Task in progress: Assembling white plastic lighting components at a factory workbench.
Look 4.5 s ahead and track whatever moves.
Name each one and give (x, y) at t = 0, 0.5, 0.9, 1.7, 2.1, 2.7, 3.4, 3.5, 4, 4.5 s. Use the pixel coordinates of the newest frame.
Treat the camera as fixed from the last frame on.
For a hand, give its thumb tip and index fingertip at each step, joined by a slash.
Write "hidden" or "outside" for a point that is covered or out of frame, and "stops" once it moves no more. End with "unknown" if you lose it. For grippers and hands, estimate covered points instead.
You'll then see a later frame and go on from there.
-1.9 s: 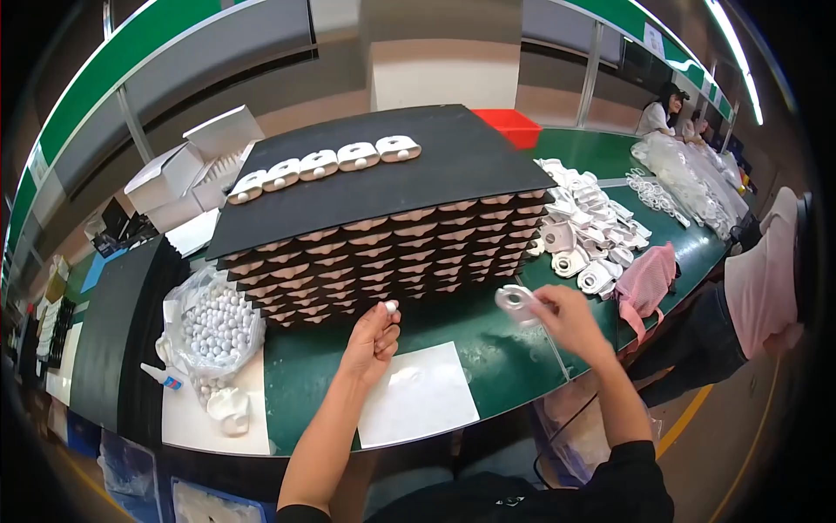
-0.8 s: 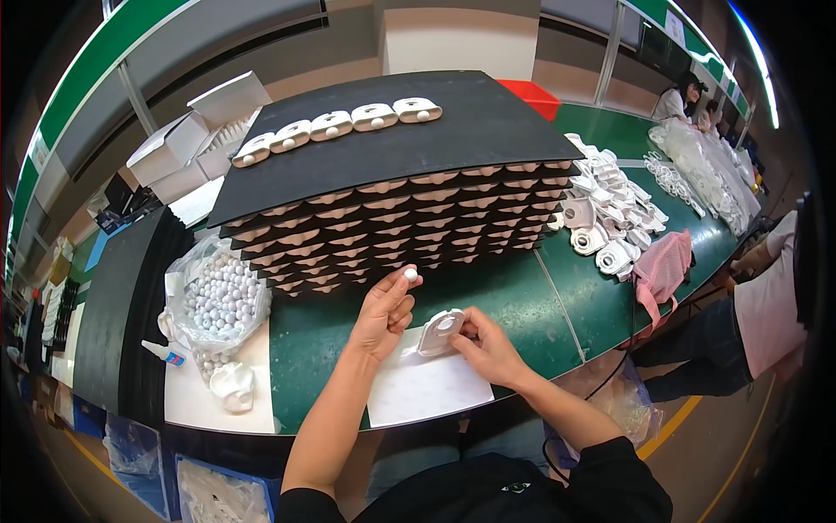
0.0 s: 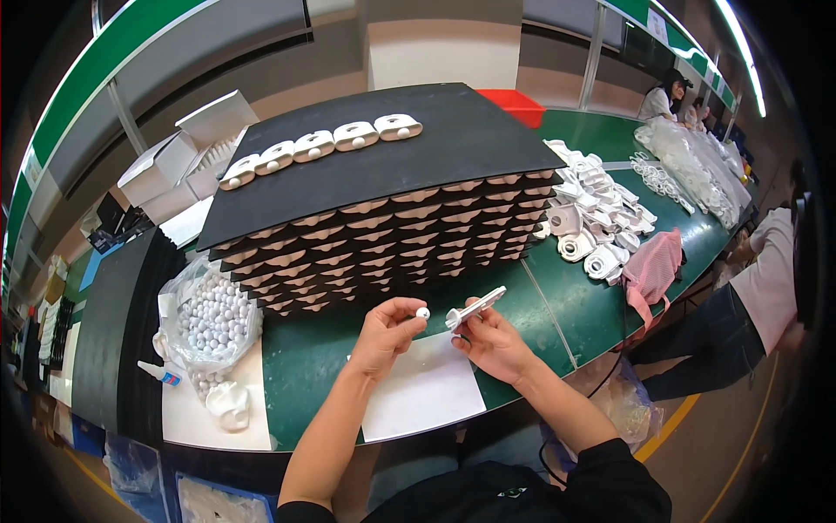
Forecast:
white plastic housing with round hole: (475, 309) (477, 336) (475, 325) (411, 291) (405, 286) (407, 291) stops
small white ball knob: (423, 314) (432, 323) (433, 328) hidden hidden hidden hidden hidden hidden hidden
left hand: (425, 321)/(423, 306) (435, 332)/(429, 317) (436, 342)/(435, 326) (409, 327)/(394, 316) (400, 312)/(387, 305) (398, 321)/(384, 313) (398, 323)/(390, 309) (395, 324)/(390, 310) (395, 330)/(383, 320) (399, 324)/(386, 316)
right hand: (474, 320)/(468, 305) (472, 341)/(482, 329) (474, 334)/(475, 320) (536, 272)/(566, 224) (627, 449)/(635, 458) (652, 485)/(659, 479) (672, 389)/(691, 381) (636, 412)/(637, 427) (620, 383)/(634, 396) (659, 336)/(638, 360)

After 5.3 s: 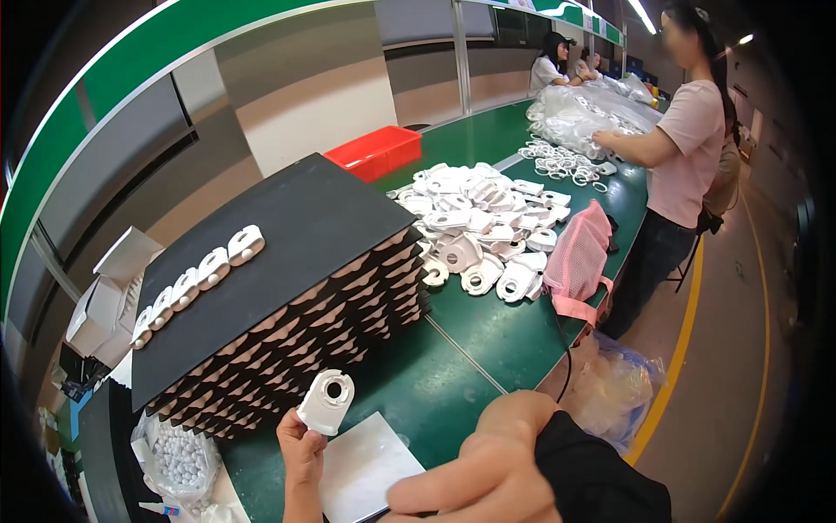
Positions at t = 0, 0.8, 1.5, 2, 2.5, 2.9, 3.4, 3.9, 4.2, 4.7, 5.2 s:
white plastic housing with round hole: (325, 401) (332, 400) (324, 395) (327, 398) (333, 402) (331, 401) (343, 399) (275, 411) (236, 217) (290, 220) (286, 220)
left hand: (319, 428)/(311, 423) (323, 426)/(316, 420) (314, 424)/(306, 413) (330, 430)/(313, 420) (319, 432)/(318, 421) (324, 428)/(314, 422) (335, 429)/(326, 420) (302, 478)/(254, 442) (240, 254)/(226, 241) (297, 239)/(281, 225) (294, 232)/(274, 232)
right hand: outside (465, 503)/outside (427, 512)/outside outside outside outside outside outside (502, 504)/(499, 501) (559, 489)/(560, 468) outside

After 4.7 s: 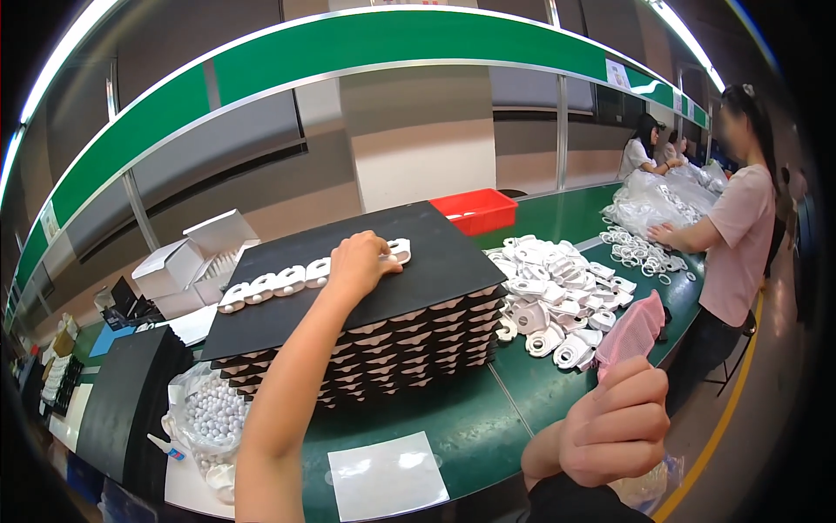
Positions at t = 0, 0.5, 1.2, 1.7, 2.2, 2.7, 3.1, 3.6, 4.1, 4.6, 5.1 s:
white plastic housing with round hole: (396, 251) (392, 250) (408, 234) (402, 247) (402, 250) (432, 264) (413, 297) (398, 305) (401, 312) (415, 337) (413, 323)
left hand: (398, 268)/(386, 253) (397, 262)/(379, 257) (396, 218)/(390, 225) (389, 251)/(383, 239) (404, 265)/(393, 251) (430, 311)/(428, 299) (406, 341)/(392, 318) (408, 349)/(398, 337) (404, 356)/(394, 338) (385, 337)/(394, 340) (380, 336)/(384, 333)
right hand: (568, 465)/(571, 457) (518, 522)/outside (604, 522)/outside (584, 517)/(579, 521) (592, 518)/(585, 522) (526, 263)/(524, 226) (431, 304)/(422, 294) (414, 308)/(405, 300) (421, 291)/(410, 290) (413, 314)/(401, 312) (422, 321)/(410, 299)

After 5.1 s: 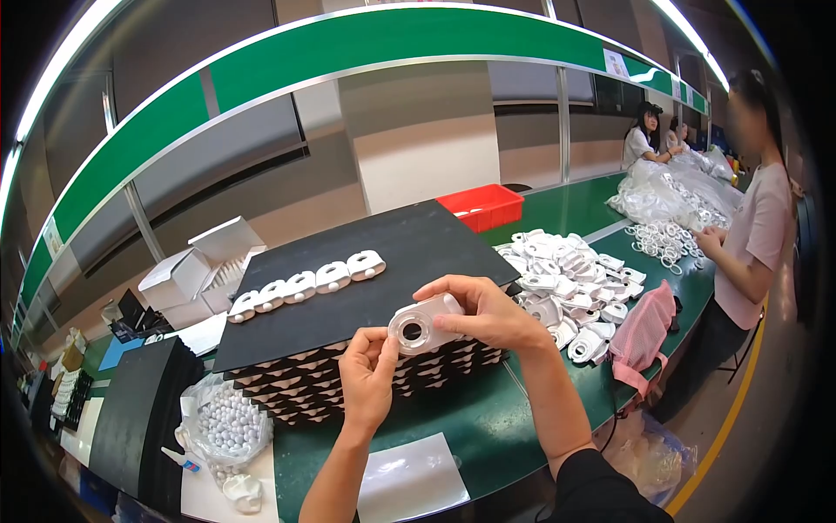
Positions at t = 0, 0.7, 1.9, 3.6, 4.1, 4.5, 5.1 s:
white plastic housing with round hole: (426, 326) (424, 332) (389, 321) (340, 320) (345, 330) (340, 327) (329, 315)
left hand: (394, 340)/(397, 337) (392, 343)/(393, 356) (389, 346)/(395, 341) (316, 344)/(342, 331) (347, 354)/(346, 360) (354, 359)/(350, 363) (353, 359)/(346, 342)
right hand: (436, 323)/(422, 301) (431, 331)/(419, 312) (408, 321)/(403, 297) (382, 366)/(381, 344) (383, 372)/(382, 347) (384, 366)/(380, 341) (387, 361)/(385, 344)

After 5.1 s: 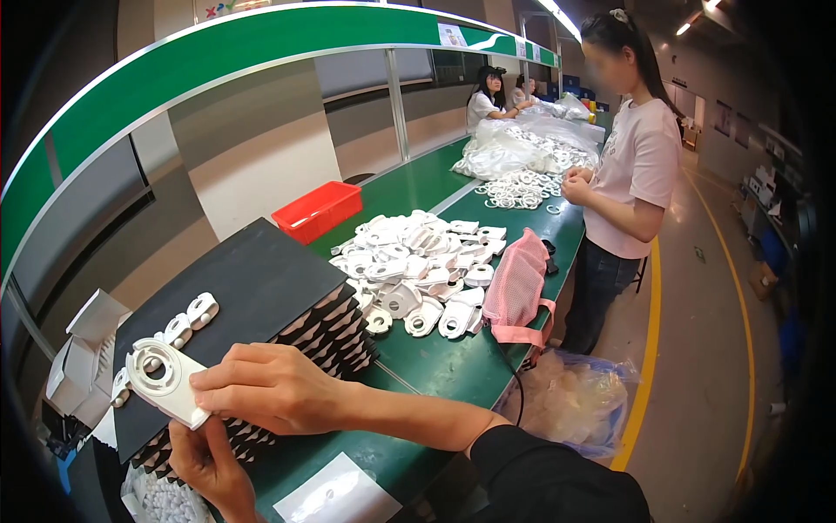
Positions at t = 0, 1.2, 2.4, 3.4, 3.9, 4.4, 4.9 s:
white plastic housing with round hole: (169, 380) (235, 288) stops
white plastic housing with round hole: hidden hidden (387, 395) (321, 485) (319, 495) (329, 446) (323, 463)
small white ball knob: hidden (170, 437) (277, 456) (276, 438) (279, 436) (296, 452) (297, 448)
left hand: (205, 419)/(193, 403) (160, 439)/(148, 412) (279, 458)/(283, 453) (269, 448)/(267, 435) (275, 447)/(273, 429) (301, 460)/(291, 447) (299, 456)/(292, 439)
right hand: (227, 414)/(211, 400) (296, 317)/(286, 304) (402, 396)/(404, 394) (345, 473)/(343, 469) (345, 482)/(337, 476) (346, 441)/(339, 439) (357, 446)/(349, 455)

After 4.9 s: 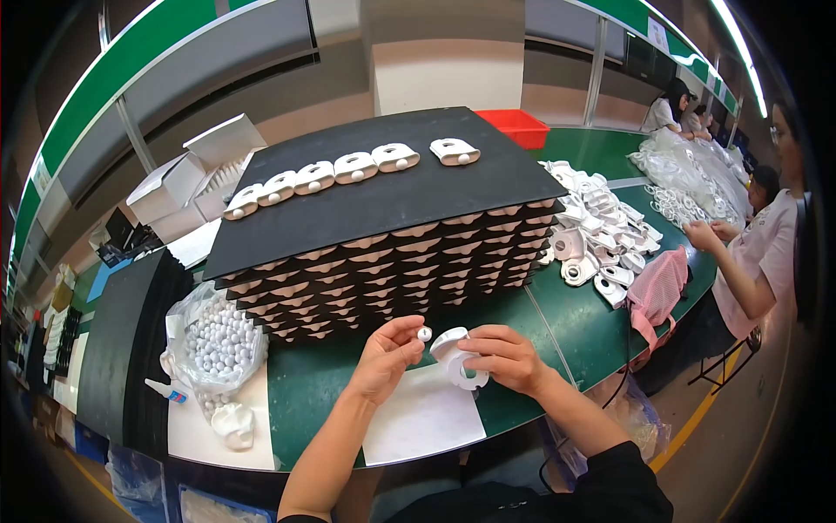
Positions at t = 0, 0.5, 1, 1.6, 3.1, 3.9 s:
white plastic housing with round hole: (458, 358) (476, 324) (465, 333) (459, 322) (474, 146) (474, 146)
small white ball knob: (425, 333) (437, 339) (441, 350) hidden (485, 153) (485, 153)
left hand: (422, 342)/(422, 323) (436, 351)/(434, 334) (445, 363)/(442, 346) (442, 360)/(435, 341) (405, 323)/(419, 322) (208, 323)/(200, 320)
right hand: (482, 358)/(475, 363) (478, 330)/(471, 320) (469, 341)/(461, 327) (461, 335)/(456, 320) (527, 99)/(527, 98) (562, 312)/(562, 307)

